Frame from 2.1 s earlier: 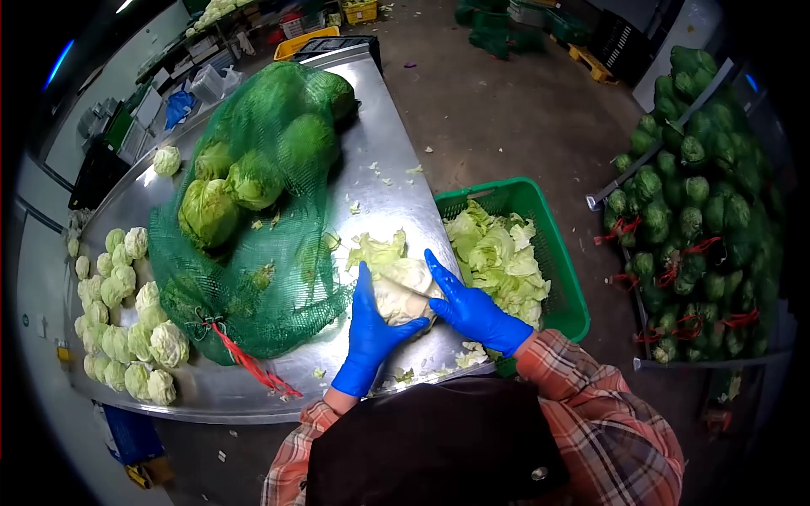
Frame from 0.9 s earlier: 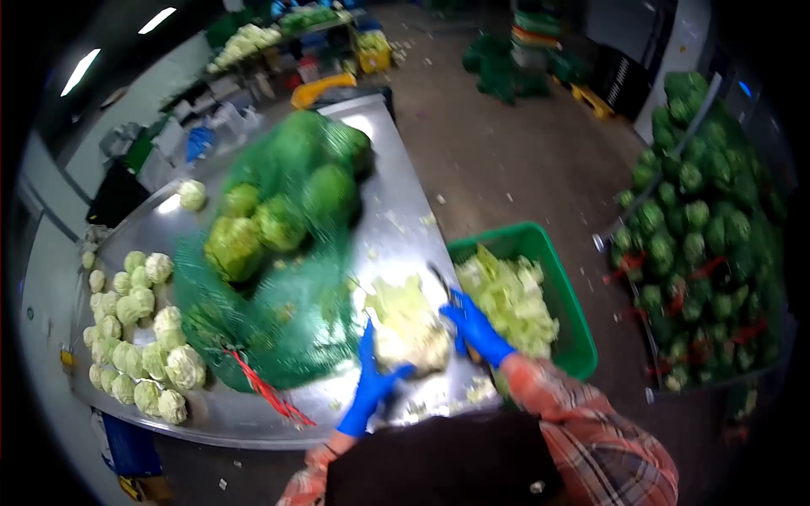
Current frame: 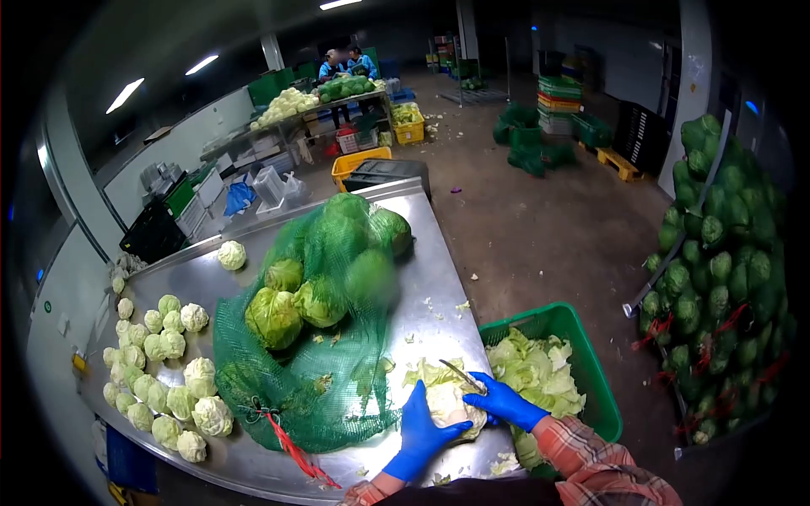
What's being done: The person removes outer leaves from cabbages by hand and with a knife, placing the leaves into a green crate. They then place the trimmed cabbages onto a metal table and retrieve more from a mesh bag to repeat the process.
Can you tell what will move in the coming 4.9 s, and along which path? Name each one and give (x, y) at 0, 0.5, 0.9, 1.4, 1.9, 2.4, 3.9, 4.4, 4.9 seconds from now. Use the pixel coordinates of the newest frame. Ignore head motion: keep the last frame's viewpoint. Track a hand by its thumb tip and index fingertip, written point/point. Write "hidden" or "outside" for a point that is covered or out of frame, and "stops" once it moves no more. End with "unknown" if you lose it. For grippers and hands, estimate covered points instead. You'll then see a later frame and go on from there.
pale cabbage head: (453, 409) (439, 431) (425, 432) (427, 428) (428, 431) (435, 437) (420, 440) (435, 432) (449, 416)
curved knife: (468, 378) (477, 376) hidden hidden hidden hidden (472, 399) stops
left hand: (469, 425)/(420, 383) (445, 452)/(402, 410) (406, 420)/(378, 410) (405, 424)/(399, 421) (407, 429)/(401, 433) (416, 435)/(402, 426) (383, 435)/(416, 427) (422, 447)/(397, 412) (461, 430)/(424, 392)
right hand: (465, 397)/(468, 384) (467, 389)/(476, 381) (457, 411)/(478, 366) (442, 420)/(441, 402) (448, 430)/(459, 380) (462, 414)/(453, 408) (463, 424)/(452, 411) (461, 430)/(458, 408) (478, 411)/(481, 387)

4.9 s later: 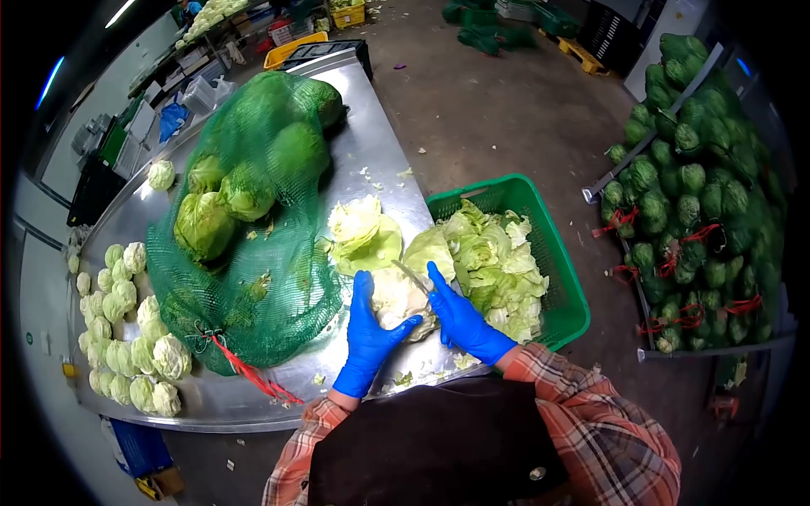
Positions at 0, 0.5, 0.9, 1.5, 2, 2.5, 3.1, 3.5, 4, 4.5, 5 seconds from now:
pale cabbage head: (397, 304) (401, 297) (368, 336) (380, 329) (383, 339) (383, 332) (348, 345) (362, 339) (359, 351) (390, 301) (423, 281)
curved knife: (424, 288) (432, 273) (437, 263) (399, 275) (414, 265) (396, 304) (392, 288) (390, 279) (425, 273) (422, 265) (435, 267)
pale veined cabbage leaf: hidden (425, 274) (425, 310) (426, 276) (425, 295) (425, 295) (425, 295) (425, 295) hidden hidden hidden
left hand: (414, 320)/(366, 277) (416, 308)/(368, 278) (369, 352)/(330, 314) (399, 339)/(341, 306) (404, 362)/(351, 309) (408, 350)/(345, 306) (341, 349)/(319, 331) (328, 336)/(341, 320) (336, 331)/(376, 317) (400, 326)/(355, 277) (438, 285)/(393, 253)
right hand: (430, 296)/(432, 266) (421, 270)/(422, 266) (442, 269)/(438, 272) (403, 284)/(405, 277) (405, 285)/(408, 279) (388, 317)/(384, 286) (382, 330)/(386, 293) (385, 299)/(378, 293) (417, 303)/(408, 273) (422, 284)/(412, 271) (464, 285)/(444, 243)

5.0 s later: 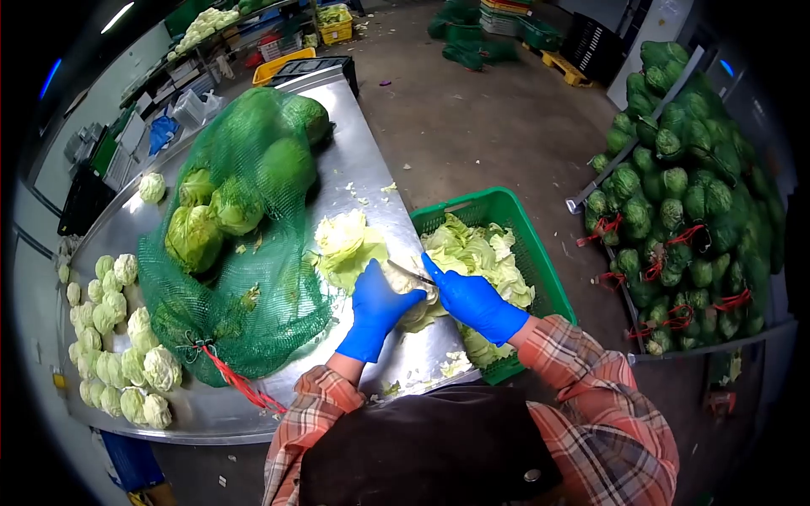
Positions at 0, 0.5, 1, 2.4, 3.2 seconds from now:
pale cabbage head: (408, 291) (406, 287) (408, 295) (391, 324) (371, 338)
curved knife: (419, 277) (414, 268) (443, 275) (431, 280) hidden
whitish cabbage leaf: hidden hidden hidden (406, 283) (454, 266)
left hand: (422, 295)/(378, 265) (425, 285)/(378, 257) (429, 320)/(379, 266) (396, 353)/(357, 294) (381, 363)/(348, 318)
right hand: (448, 294)/(427, 254) (438, 270)/(430, 248) (439, 290)/(439, 275) (425, 290)/(424, 267) (454, 280)/(469, 248)

